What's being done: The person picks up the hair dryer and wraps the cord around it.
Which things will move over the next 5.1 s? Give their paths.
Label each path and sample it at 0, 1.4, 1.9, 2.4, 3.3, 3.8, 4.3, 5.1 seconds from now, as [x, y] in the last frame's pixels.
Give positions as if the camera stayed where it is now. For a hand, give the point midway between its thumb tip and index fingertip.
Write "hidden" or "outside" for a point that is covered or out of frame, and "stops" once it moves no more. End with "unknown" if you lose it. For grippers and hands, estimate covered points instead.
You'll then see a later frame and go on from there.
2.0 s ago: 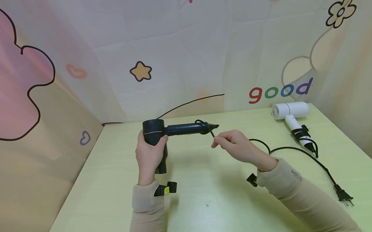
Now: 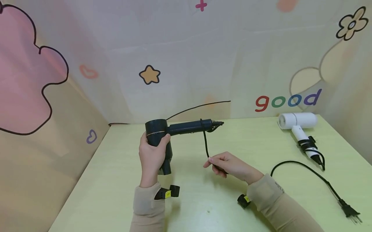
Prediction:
black hair dryer with cord: [173, 130] [189, 134] [193, 138] [197, 141] [195, 139] [190, 136] [181, 132] [172, 129]
left hand: [163, 130] [181, 133] [184, 134] [188, 136] [185, 133] [180, 131] [172, 129] [164, 129]
right hand: [207, 160] [221, 148] [228, 140] [233, 132] [229, 128] [226, 132] [219, 138] [218, 158]

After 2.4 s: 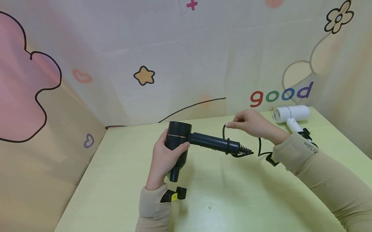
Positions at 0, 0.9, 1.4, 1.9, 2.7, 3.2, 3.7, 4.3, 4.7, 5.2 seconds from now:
black hair dryer with cord: [195, 139] [192, 137] [187, 134] [179, 130] [169, 128] [168, 127] [173, 128] [179, 130] [184, 132] [189, 137]
left hand: [186, 134] [182, 132] [177, 130] [169, 129] [161, 128] [160, 129] [164, 129] [170, 130] [174, 131] [180, 134]
right hand: [229, 128] [225, 124] [222, 128] [216, 134] [216, 154] [212, 158] [211, 153] [211, 148] [220, 142] [222, 134]

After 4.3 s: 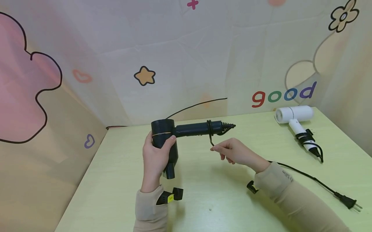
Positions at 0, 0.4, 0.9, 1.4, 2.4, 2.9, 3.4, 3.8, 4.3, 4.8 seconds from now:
black hair dryer with cord: [180, 131] [185, 133] [190, 138] [192, 141] [190, 139] [187, 136] [184, 134] [181, 133] [174, 131] [169, 129]
left hand: [170, 131] [175, 132] [181, 135] [183, 135] [178, 132] [175, 131] [173, 130] [169, 130] [162, 130] [160, 129]
right hand: [212, 149] [221, 143] [223, 135] [225, 130] [224, 132] [225, 136] [225, 138] [225, 140] [225, 152] [224, 167]

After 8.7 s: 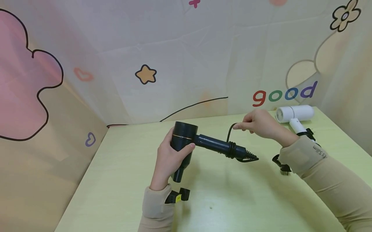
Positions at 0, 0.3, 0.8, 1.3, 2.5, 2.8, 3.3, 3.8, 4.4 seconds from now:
black hair dryer with cord: [199, 140] [199, 140] [196, 139] [192, 135] [174, 127] [168, 126] stops
left hand: [190, 134] [189, 133] [184, 132] [179, 130] [161, 127] stops
right hand: [238, 130] [237, 129] [233, 129] [230, 133] [224, 146] [225, 153] [224, 165] [219, 165] [215, 161]

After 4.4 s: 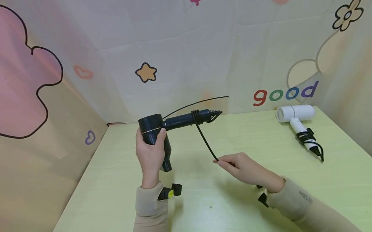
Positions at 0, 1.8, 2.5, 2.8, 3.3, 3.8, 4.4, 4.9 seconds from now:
black hair dryer with cord: [168, 124] [191, 132] [198, 138] [199, 140] [198, 140] [196, 139] [191, 135] [188, 133]
left hand: [159, 126] [181, 128] [187, 131] [188, 132] [187, 132] [185, 131] [178, 129] [174, 128]

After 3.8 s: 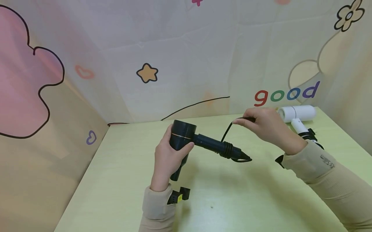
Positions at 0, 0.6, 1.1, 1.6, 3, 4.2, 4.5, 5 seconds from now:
black hair dryer with cord: [198, 139] [193, 135] [189, 133] [182, 131] [178, 127] [181, 128] [182, 128] [185, 130]
left hand: [186, 131] [179, 130] [175, 128] [169, 127] [167, 126] [170, 127] [172, 127] [174, 127]
right hand: [239, 126] [233, 134] [230, 145] [227, 152] [213, 165] [214, 149] [215, 144] [223, 138]

